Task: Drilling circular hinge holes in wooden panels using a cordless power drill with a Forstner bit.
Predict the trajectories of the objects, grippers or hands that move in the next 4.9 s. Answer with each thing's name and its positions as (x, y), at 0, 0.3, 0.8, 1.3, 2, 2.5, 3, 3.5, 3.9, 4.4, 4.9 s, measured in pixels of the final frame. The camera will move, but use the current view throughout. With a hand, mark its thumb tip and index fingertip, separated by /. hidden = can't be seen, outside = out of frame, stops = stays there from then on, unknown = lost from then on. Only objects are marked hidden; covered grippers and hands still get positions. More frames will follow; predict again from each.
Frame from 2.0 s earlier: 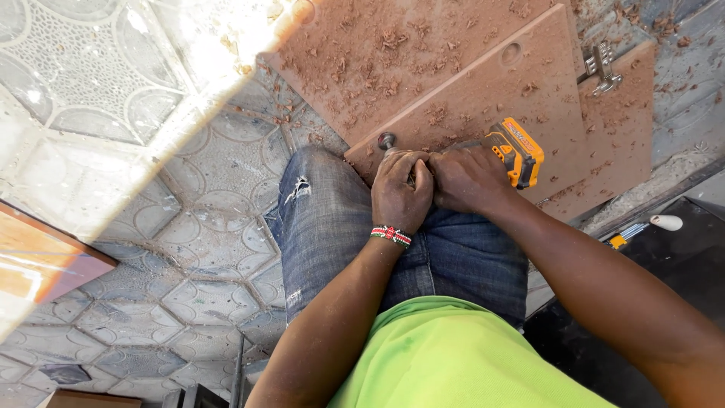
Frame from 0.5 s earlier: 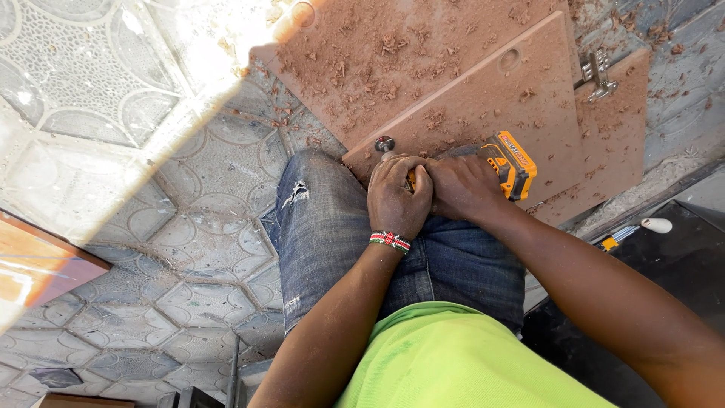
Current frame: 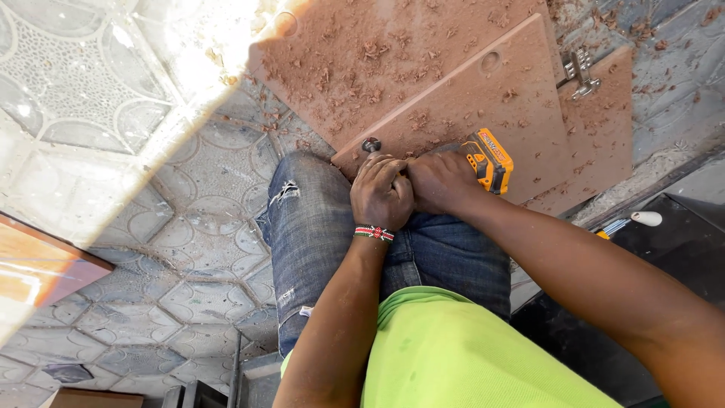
right hand: (408, 178)/(418, 168) (407, 175)/(415, 170) (408, 182)/(420, 173) (413, 192)/(423, 179) (410, 186)/(423, 174) (414, 190)/(427, 176) (407, 183)/(422, 171) (413, 187)/(427, 175) stops

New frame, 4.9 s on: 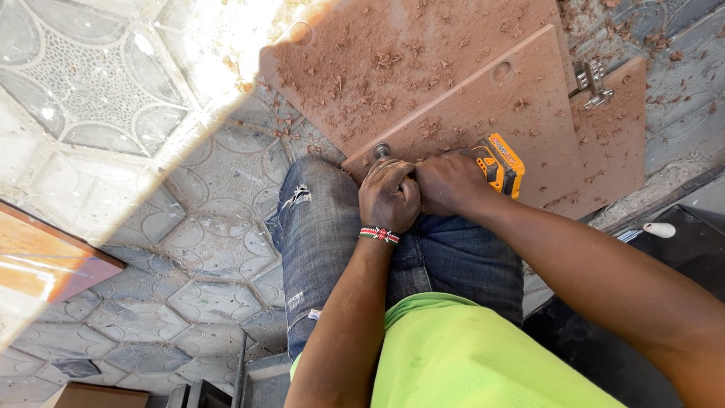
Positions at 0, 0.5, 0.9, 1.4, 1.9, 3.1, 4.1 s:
orange and black cordless drill: (452, 180) (451, 182) (451, 184) (452, 188) (455, 213) (478, 238) (436, 187)
red-tipped Forstner bit: (382, 152) (377, 154) (379, 153) (378, 157) (393, 149) (405, 176) (377, 149)
left hand: (400, 179)/(414, 171) (400, 181)/(415, 170) (399, 182)/(414, 174) (398, 182)/(413, 174) (331, 164)/(337, 154) (399, 186)/(402, 169) (389, 164)/(379, 154)
right hand: (421, 193)/(434, 181) (418, 198)/(436, 182) (416, 199)/(434, 182) (417, 194)/(432, 180) (447, 233)/(455, 208) (475, 232)/(459, 208) (424, 194)/(430, 185)

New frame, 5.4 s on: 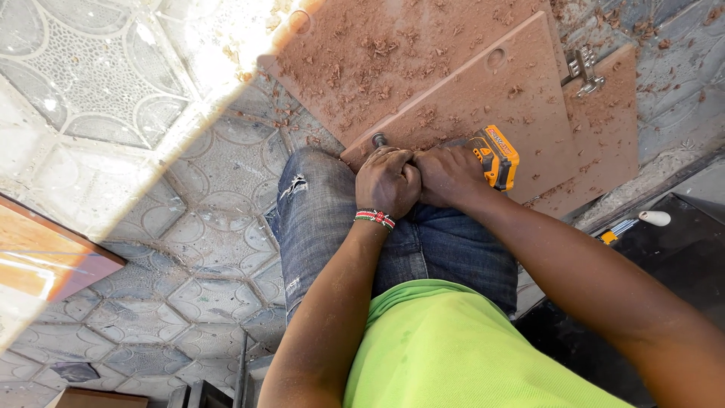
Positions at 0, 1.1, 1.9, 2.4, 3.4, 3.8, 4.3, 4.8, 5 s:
orange and black cordless drill: (446, 173) (441, 189) (318, 180) (275, 161) (223, 97) (239, 66) (299, 59) (445, 136) (511, 154)
red-tipped Forstner bit: (379, 142) (378, 146) (262, 123) (237, 94) outside outside outside (383, 52) outside
left hand: (402, 166)/(411, 155) (311, 143)/(316, 135) (340, 195)/(307, 181) (290, 177)/(263, 172) (231, 88)/(192, 83) (249, 62)/(202, 53) (330, 63)/(282, 63) (499, 115)/(428, 106) (557, 218)/(491, 170)
right hand: (415, 187)/(432, 171) (439, 205)/(434, 185) (530, 198)/(537, 180) (466, 149)/(460, 152) (459, 152)/(475, 138) (456, 142)/(468, 132) (469, 129)/(477, 119) (460, 217)/(474, 121) (463, 213)/(478, 165)

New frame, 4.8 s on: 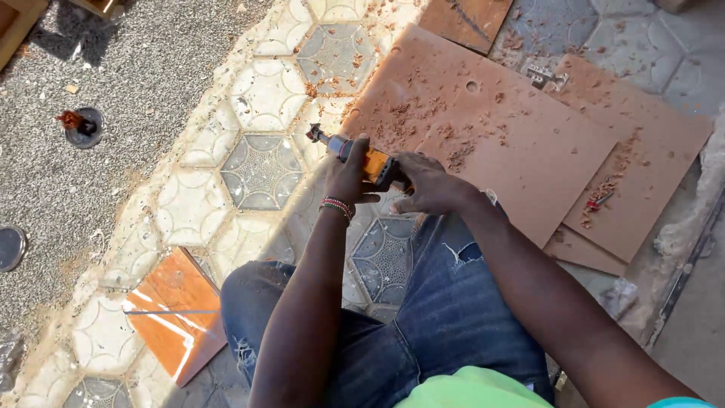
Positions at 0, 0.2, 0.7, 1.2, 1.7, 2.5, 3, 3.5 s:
orange and black cordless drill: (368, 163) (358, 141) (327, 208) (347, 185) (349, 176) (334, 166) (336, 163) (353, 166)
red-tipped Forstner bit: (316, 134) (294, 77) (293, 131) (292, 177) (291, 216) (272, 209) (268, 204) (282, 195)
left hand: (370, 138)/(364, 157) (321, 129)/(330, 139) (287, 167)/(279, 168) (313, 208)/(310, 225) (316, 213)/(316, 179) (313, 207)/(317, 197) (300, 163)/(293, 198) (294, 198)/(291, 200)
right hand: (389, 199)/(391, 157) (354, 173)/(353, 153) (306, 220)/(330, 245) (352, 201)/(339, 185) (352, 184)/(347, 159) (339, 185)/(338, 166) (341, 181)/(344, 166) (347, 185)/(353, 173)

